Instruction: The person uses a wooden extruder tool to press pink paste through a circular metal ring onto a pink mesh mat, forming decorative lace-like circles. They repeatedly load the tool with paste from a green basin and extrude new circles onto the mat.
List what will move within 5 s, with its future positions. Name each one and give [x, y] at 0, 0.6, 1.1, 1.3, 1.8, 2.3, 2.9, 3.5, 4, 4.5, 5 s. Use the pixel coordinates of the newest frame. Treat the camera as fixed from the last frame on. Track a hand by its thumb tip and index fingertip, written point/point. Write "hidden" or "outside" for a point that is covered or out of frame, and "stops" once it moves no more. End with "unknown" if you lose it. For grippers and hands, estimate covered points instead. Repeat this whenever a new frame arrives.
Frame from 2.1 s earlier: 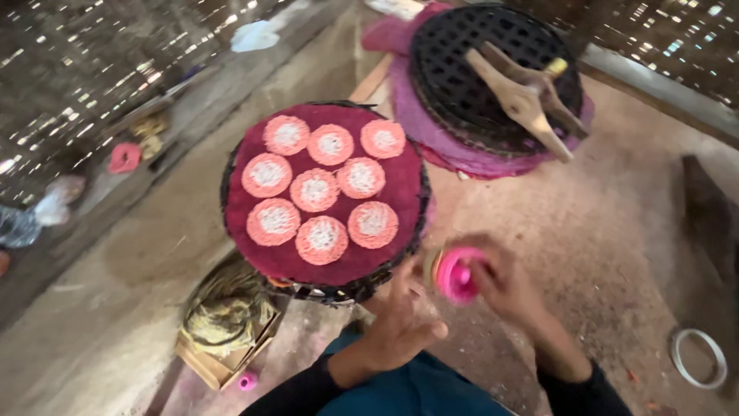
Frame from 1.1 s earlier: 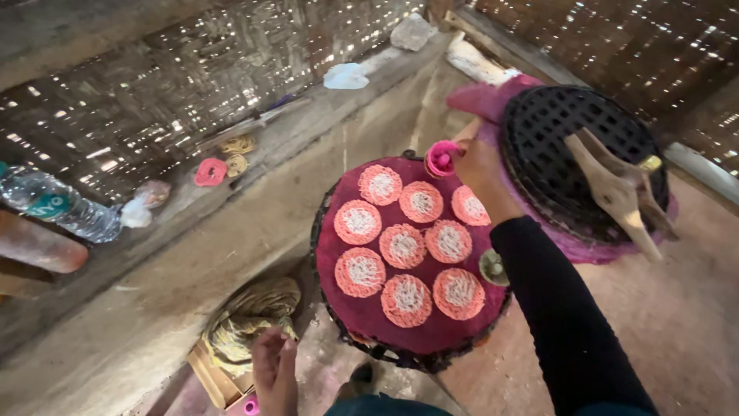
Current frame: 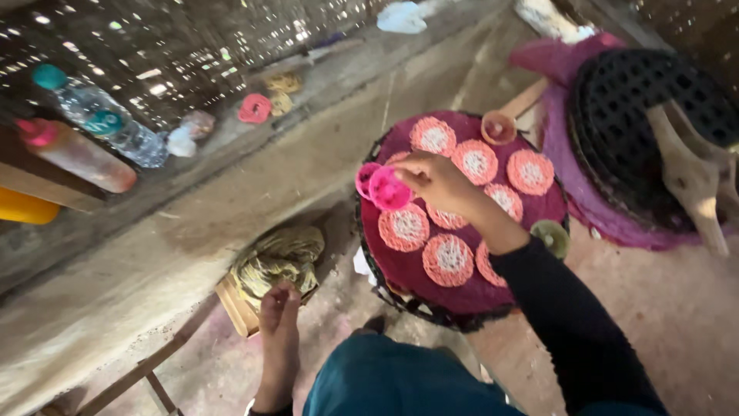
pink plastic cup: [390, 188] [386, 275] stops
wooden extruder half with white plunger: [691, 179] [691, 179] [723, 199] [707, 201] outside [729, 415] outside outside outside stops
wooden extruder half with brass barrel: [718, 159] [718, 159] outside [738, 187] outside outside outside outside outside stops
black woven tray: [658, 127] [658, 127] [658, 127] [658, 127] [652, 146] [719, 148] [717, 395] [595, 410] outside stops
stack of black woven trays: [652, 143] [652, 143] [652, 143] [652, 143] [652, 143] [652, 143] [652, 143] [652, 143] [652, 143] [667, 171] [716, 171]
left hand: [293, 296]/[291, 288] [309, 266]/[310, 260] [540, 262]/[541, 245] [702, 236]/[717, 213] [697, 200]/[680, 178] outside outside outside [732, 297]/outside [714, 280]/[726, 275] outside
right hand: [397, 177]/[390, 169] [445, 256]/[439, 234] [738, 267]/outside [728, 262]/outside outside outside outside outside [737, 306]/[723, 305] outside outside

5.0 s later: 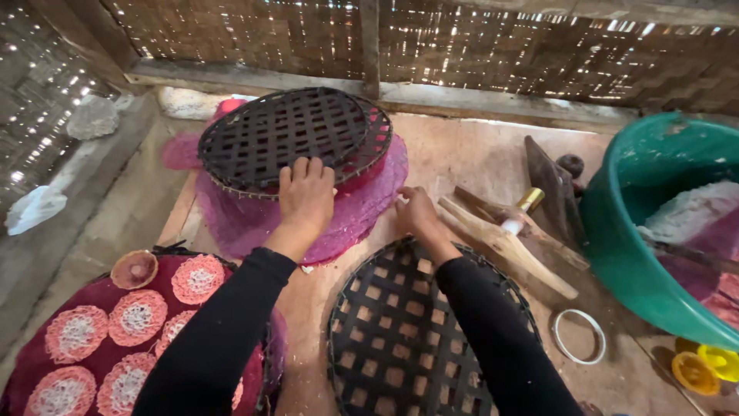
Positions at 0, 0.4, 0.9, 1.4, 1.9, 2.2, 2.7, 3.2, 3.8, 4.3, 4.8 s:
stack of black woven trays: [294, 142] [299, 140] [300, 140] [307, 152] [338, 190] stops
round pink mesh mat: hidden [357, 180] [356, 183] [392, 226] [453, 358] [474, 369] [631, 362] [471, 404] outside [512, 414] [509, 387]
left hand: [334, 192]/[326, 180] [335, 190]/[325, 176] [335, 188]/[325, 175] [346, 215]/[337, 199] [393, 303]/[382, 277] [388, 336]/[364, 300] [392, 352]/[380, 320] [324, 404]/[355, 374] [373, 415]/[332, 353] [460, 387]/[428, 327] [436, 363]/[407, 320]
right hand: [397, 200]/[400, 191] [367, 175]/[386, 171] [369, 171]/[373, 172] [456, 253]/[465, 259] [536, 409]/[545, 399] outside/[554, 406] [661, 373]/[653, 374] outside outside [579, 367]/[570, 349] [577, 357]/[557, 340]

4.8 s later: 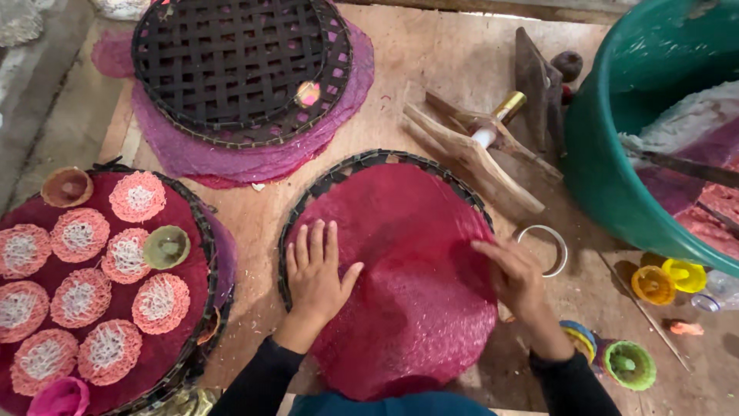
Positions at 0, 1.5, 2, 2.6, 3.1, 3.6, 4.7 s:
wooden extruder half with white plunger: [473, 156] [419, 244] [381, 249] [261, 245] [235, 268] [242, 260] [480, 260]
wooden extruder half with brass barrel: [493, 125] hidden [347, 279] [268, 289] [235, 313] [243, 307] [441, 275]
round pink mesh mat: [395, 277] [434, 279] [434, 279] [405, 279] [404, 262] [412, 262] [415, 241]
white metal ring: [542, 251] [542, 251] [545, 243] [348, 274] [329, 307] stops
left hand: [358, 263]/[330, 223] [363, 293]/[319, 244] [407, 304]/[377, 272] [307, 277]/[285, 257] [291, 282]/[268, 261] [297, 279]/[275, 258] [189, 251]/[274, 182]
right hand: [493, 255]/[475, 239] [460, 316]/[463, 246] [544, 277]/[543, 265] [377, 308]/[372, 277] [376, 330]/[388, 271] [378, 379]/[361, 336] [513, 320]/[480, 305]

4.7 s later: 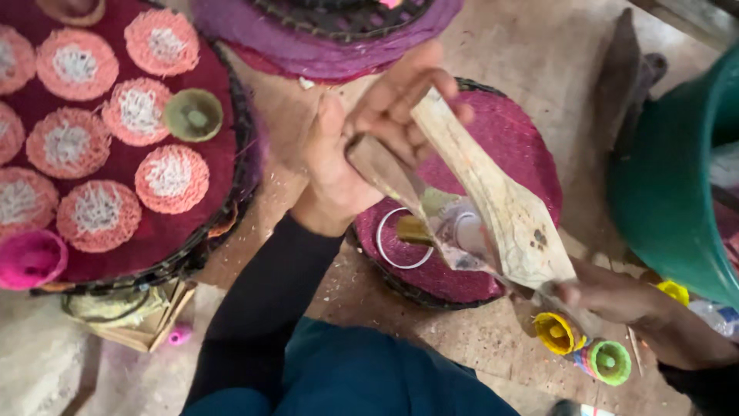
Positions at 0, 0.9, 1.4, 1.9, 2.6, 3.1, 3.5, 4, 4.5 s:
wooden extruder half with white plunger: [520, 229] [457, 239] [480, 239] [440, 234] [522, 228] [392, 162] [373, 145] [499, 156] [433, 153]
wooden extruder half with brass barrel: [448, 231] [411, 246] [438, 249] [400, 245] [451, 221] [340, 195] [323, 177] [438, 166] [396, 168]
white metal ring: [405, 238] [405, 238] [405, 238] [405, 238] [409, 238] [412, 237] [399, 208] [381, 167] [381, 167]
left hand: [315, 111]/[424, 63] [328, 145]/[345, 158] [361, 144]/[371, 158] [305, 136]/[323, 155] [468, 253]/[481, 201] [405, 208]/[389, 168] [391, 185]/[367, 140] [421, 189]/[440, 106] [297, 38]/[316, 76]
right hand: [570, 293]/[516, 270] [502, 252]/[479, 277] [515, 247]/[521, 291] [470, 248]/[491, 286] [542, 280]/[498, 259] [425, 268]/[420, 211] [399, 187]/[403, 140] [521, 209]/[481, 193] [470, 168]/[464, 205]

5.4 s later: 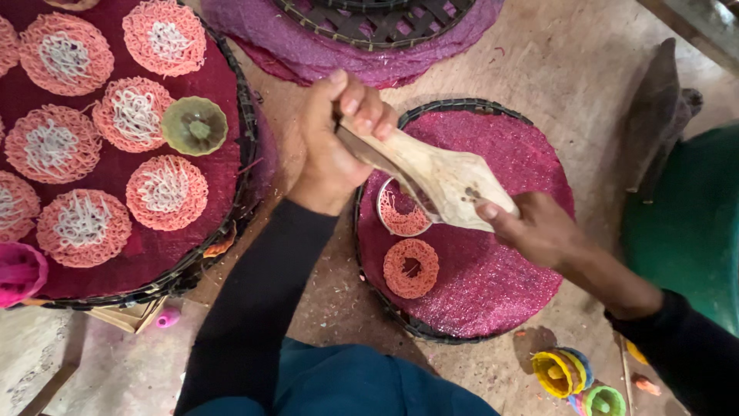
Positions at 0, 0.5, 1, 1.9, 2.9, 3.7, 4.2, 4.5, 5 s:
wooden extruder half with white plunger: [462, 190] [470, 211] [437, 194] [445, 235] outside outside [625, 266] [644, 289] [667, 296]
wooden extruder half with brass barrel: [423, 202] [434, 228] [365, 216] [392, 265] [557, 395] outside [627, 373] [643, 374] [658, 374]
white metal ring: [405, 207] [405, 207] [440, 244] [486, 294] [485, 273] stops
left hand: [336, 77]/[340, 111] [299, 84]/[362, 101] [444, 221]/[428, 171] [471, 265]/[468, 225] [530, 401]/[548, 373] outside [590, 286]/[629, 268] [617, 299]/[662, 285] [641, 315]/[682, 304]
right hand: [485, 208]/[506, 242] [502, 222]/[509, 262] [428, 232]/[432, 203] [481, 315]/[546, 270] outside outside outside outside outside

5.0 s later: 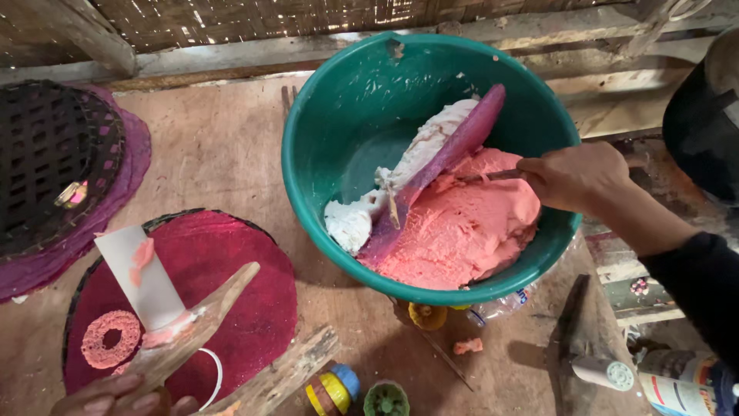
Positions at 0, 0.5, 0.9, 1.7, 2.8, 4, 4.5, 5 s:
wooden extruder half with white plunger: [179, 337] [194, 338] [181, 343] [174, 297] [90, 293] outside [282, 379] outside
wooden extruder half with brass barrel: [248, 399] [230, 407] outside [247, 352] [179, 321] outside outside outside
long wooden-handled spatula: [520, 173] [497, 184] [497, 219] [401, 374] [324, 415] [492, 275] stops
left hand: [169, 366]/[150, 348] [162, 370]/[154, 350] [153, 379]/[147, 358] [274, 346]/[252, 329] [194, 308]/[153, 300] outside outside/[107, 410] outside
right hand: [526, 180]/[518, 171] [487, 196]/[473, 186] [490, 227]/[476, 215] [390, 414]/[335, 366] outside [353, 303]/[347, 288] [283, 391]/[280, 315] outside

